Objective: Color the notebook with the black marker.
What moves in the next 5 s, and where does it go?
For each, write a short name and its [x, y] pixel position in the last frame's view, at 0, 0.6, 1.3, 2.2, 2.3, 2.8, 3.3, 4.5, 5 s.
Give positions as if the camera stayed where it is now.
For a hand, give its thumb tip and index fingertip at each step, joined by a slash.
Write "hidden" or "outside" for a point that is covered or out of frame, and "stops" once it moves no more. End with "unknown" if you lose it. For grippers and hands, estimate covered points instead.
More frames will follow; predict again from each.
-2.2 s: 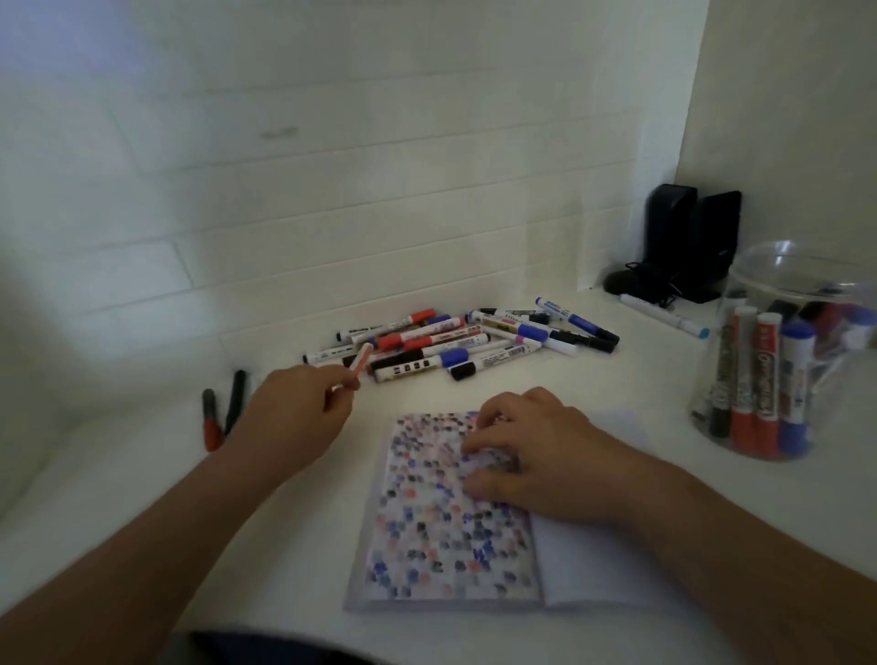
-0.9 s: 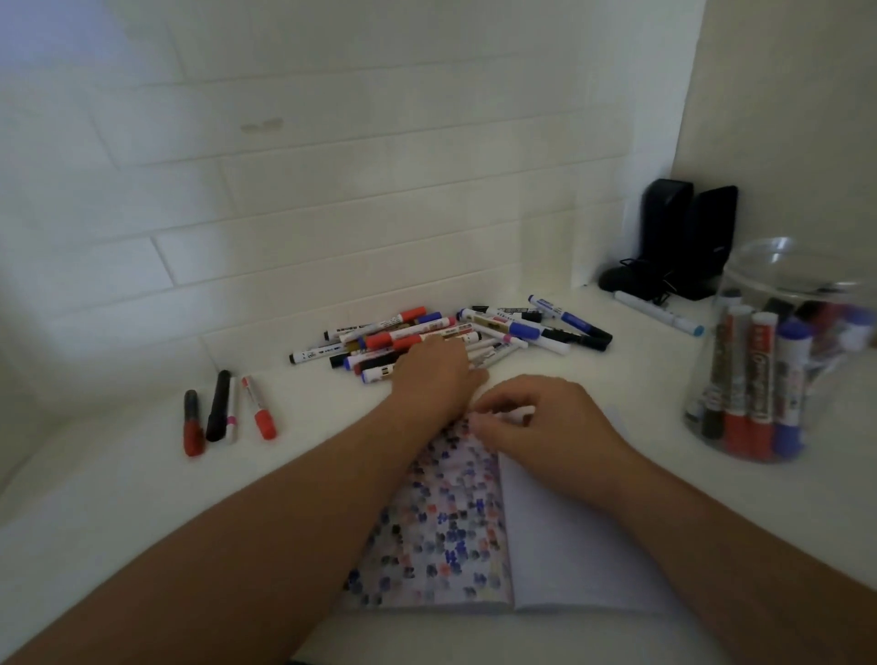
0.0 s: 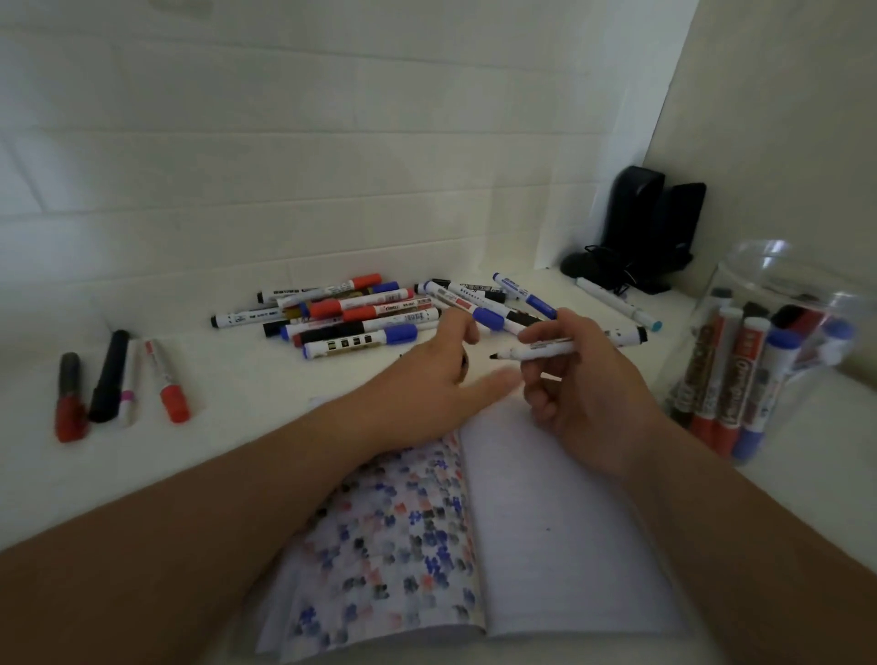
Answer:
white marker with black cap: [569, 346] [529, 359] [519, 364] [526, 363] [521, 366] [523, 364] [555, 343] [518, 331] [554, 322]
left hand: [516, 376]/[486, 348] [487, 422]/[461, 391] [489, 425]/[460, 388] [489, 425]/[459, 391] [488, 425]/[459, 390] [489, 425]/[460, 391] [438, 371]/[448, 330] [465, 348]/[465, 325] [504, 378]/[494, 355]
right hand: [549, 314]/[514, 341] [485, 369]/[502, 375] [485, 375]/[499, 382] [490, 375]/[506, 381] [486, 375]/[502, 382] [489, 376]/[505, 382] [516, 334]/[527, 334] [525, 317]/[518, 329] [505, 344]/[498, 341]

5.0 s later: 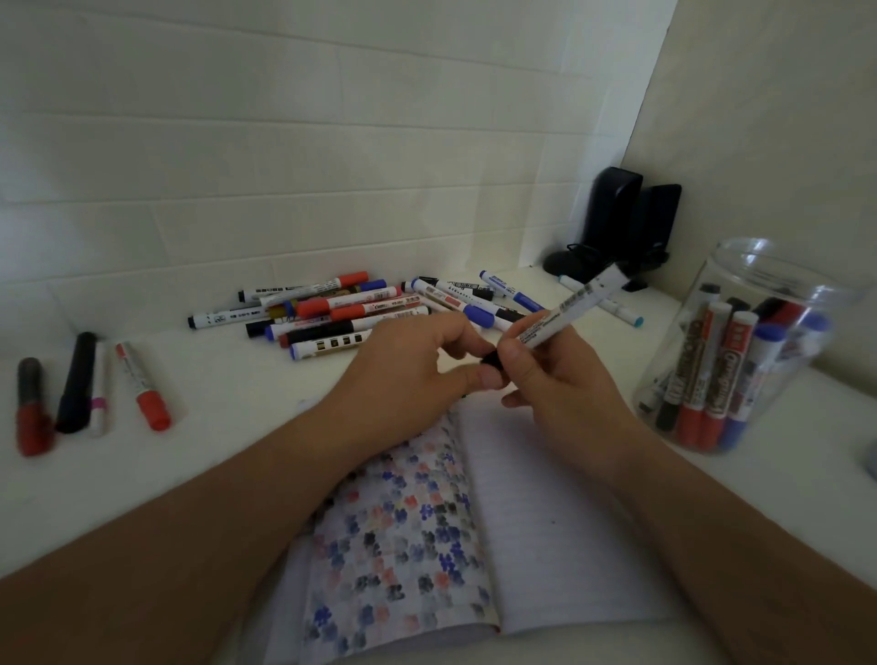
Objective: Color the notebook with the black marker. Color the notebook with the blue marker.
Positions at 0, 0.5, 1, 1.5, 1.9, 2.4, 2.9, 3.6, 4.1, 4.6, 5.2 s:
white marker with black cap: [558, 318] [638, 261] [852, 256] [789, 334] hidden hidden hidden hidden hidden hidden hidden
thin white marker with blue band: [429, 339] [429, 339] [429, 339] [429, 339] [429, 341] [429, 342] [480, 339] [533, 363] [551, 352] [549, 354] [536, 359]
left hand: [505, 375]/[495, 353] [487, 422]/[474, 376] [509, 449]/[498, 384] [506, 447]/[489, 382] [484, 411]/[453, 356] [422, 343]/[404, 341] [496, 347]/[481, 332] [507, 389]/[496, 368] [514, 407]/[474, 339] [490, 418]/[455, 373] [483, 418]/[438, 394]
right hand: [505, 341]/[497, 338] [679, 248]/[685, 240] [874, 183]/outside [798, 214]/[808, 300] [506, 350]/[499, 355] [504, 334]/[487, 350] [474, 354]/[472, 309] [491, 340]/[494, 347] [505, 345]/[506, 328] [499, 367]/[512, 363] [495, 370]/[513, 376]

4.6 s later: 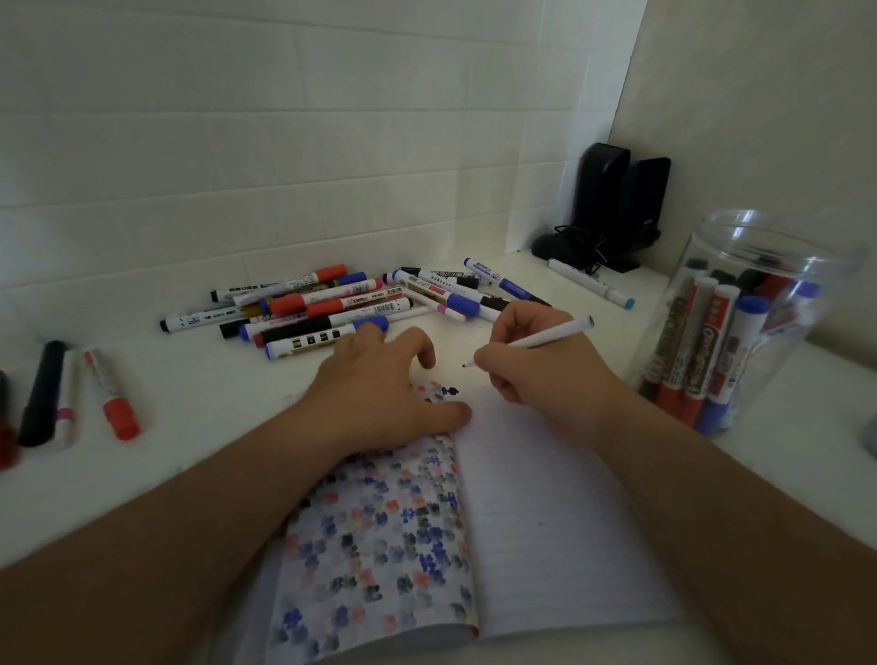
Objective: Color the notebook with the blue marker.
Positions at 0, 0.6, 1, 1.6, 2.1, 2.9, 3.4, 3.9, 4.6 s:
thin white marker with blue band: [530, 341] [517, 347] [511, 349] [511, 350] [512, 351] [537, 331] [527, 324] [510, 332] [509, 299]
left hand: [472, 410]/[436, 365] [463, 411]/[418, 388] [461, 413]/[419, 386] [461, 411]/[422, 382] [461, 410]/[422, 383] [461, 406]/[422, 356] [425, 348]/[436, 341] [445, 356]/[456, 345] [458, 353]/[445, 311]
right hand: [479, 357]/[492, 353] [477, 361]/[495, 366] [474, 368]/[491, 368] [477, 366]/[495, 366] [476, 370]/[492, 372] [491, 335]/[511, 338] [505, 313]/[494, 328] [488, 327]/[479, 336] [465, 331]/[458, 335]

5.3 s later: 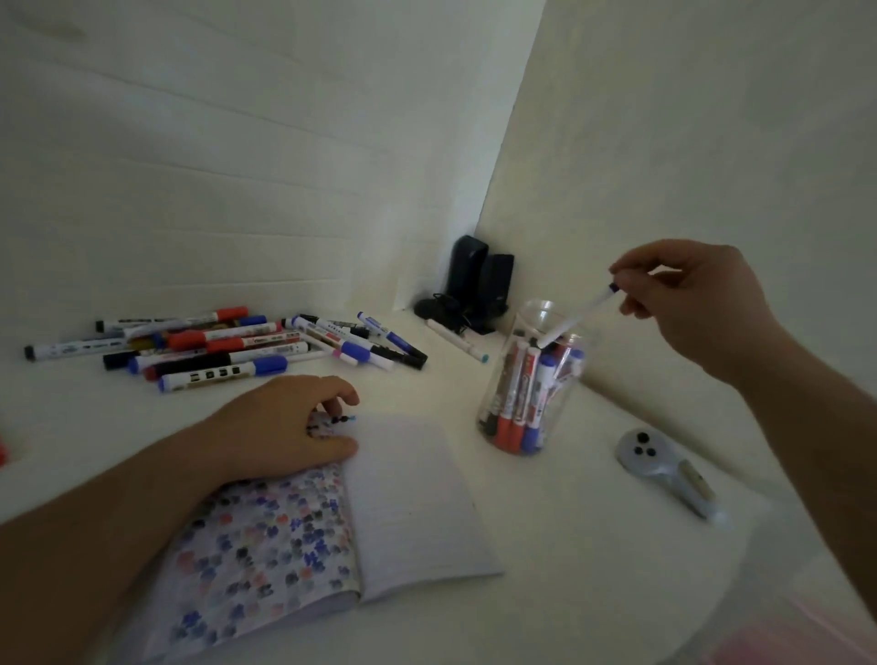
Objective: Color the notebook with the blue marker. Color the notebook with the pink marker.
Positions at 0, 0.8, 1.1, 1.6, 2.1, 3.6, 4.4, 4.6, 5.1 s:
thin white marker with blue band: [585, 310] [562, 358] [555, 356] [542, 350] stops
thin white marker with pink band: [326, 350] [326, 350] [326, 350] [327, 348] [327, 344] [406, 383] stops
left hand: [361, 445]/[364, 403] [355, 443]/[359, 397] [354, 431]/[360, 402] [354, 428]/[358, 401] [335, 352]/[347, 369] [361, 427]/[355, 413] [358, 428]/[345, 413] stops
right hand: [621, 274]/[616, 273] [572, 312]/[561, 331] [473, 308]/[460, 317] [348, 351]/[349, 348] [331, 390]/[327, 396] [373, 401]/[378, 402] [369, 401]/[384, 402] [373, 401]/[388, 402] [376, 398]/[388, 401]

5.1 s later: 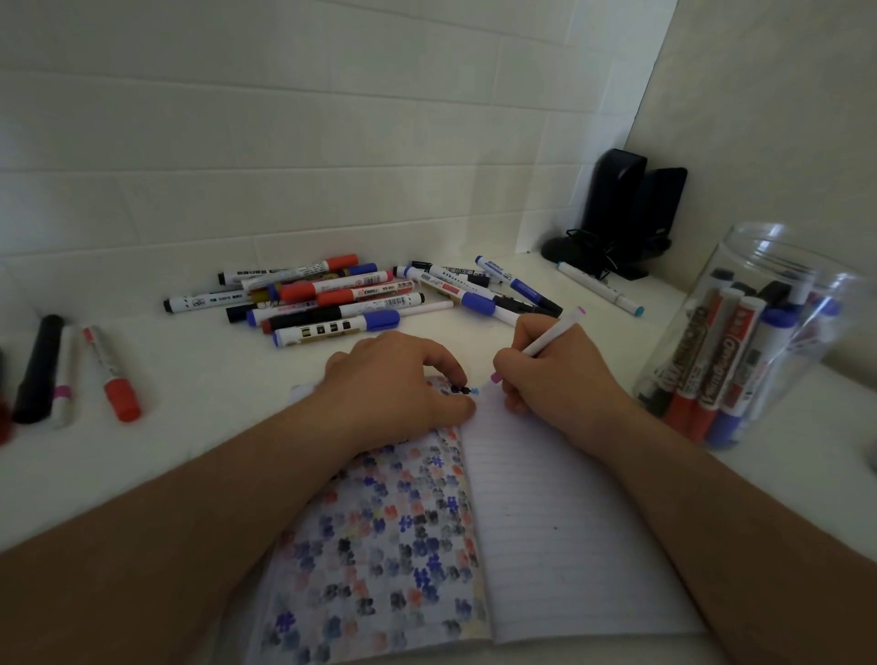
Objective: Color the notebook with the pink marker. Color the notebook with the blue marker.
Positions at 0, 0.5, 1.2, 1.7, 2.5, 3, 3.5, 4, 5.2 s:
thin white marker with pink band: [536, 347] [534, 348] [559, 323] [537, 330] [521, 319] [222, 268] [139, 375] hidden [97, 375]
thick white marker with blue cap: [337, 328] [337, 328] [337, 328] [337, 328] [337, 328] [337, 328] [337, 328] [337, 328] [518, 326]
left hand: [482, 401]/[464, 379] [484, 402]/[467, 380] [444, 331]/[458, 320] [452, 333]/[470, 329] [465, 358]/[477, 345] [237, 303]/[255, 258] [169, 382]/[163, 395] [272, 328]/[268, 324] [491, 327]/[499, 319]
right hand: [502, 362]/[518, 367] [502, 361]/[517, 368] [530, 313]/[518, 318] [532, 327]/[506, 326] [504, 308]/[499, 328] [417, 439]/[409, 407] [380, 468]/[371, 416] [375, 469]/[375, 415] [546, 285]/[550, 303]

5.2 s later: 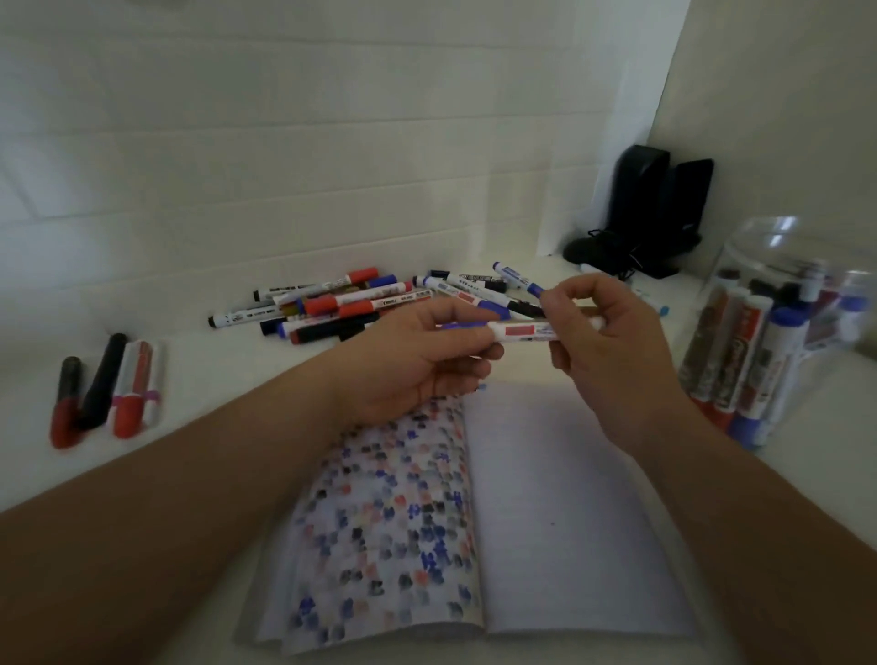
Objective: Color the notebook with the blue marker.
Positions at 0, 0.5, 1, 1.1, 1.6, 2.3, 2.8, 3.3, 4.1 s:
thick white marker with blue cap: [522, 330] [531, 347] [525, 346] [529, 350] [552, 345] [540, 351] stops
left hand: [492, 333]/[501, 324] [512, 356]/[531, 334] [513, 354]/[531, 337] [507, 353]/[522, 339] [496, 420]/[469, 369] [494, 420]/[468, 386] stops
right hand: [545, 291]/[549, 308] [500, 312]/[504, 333] [500, 321]/[495, 326] [496, 329]/[484, 318] [505, 343]/[518, 350] [509, 358]/[529, 362] stops

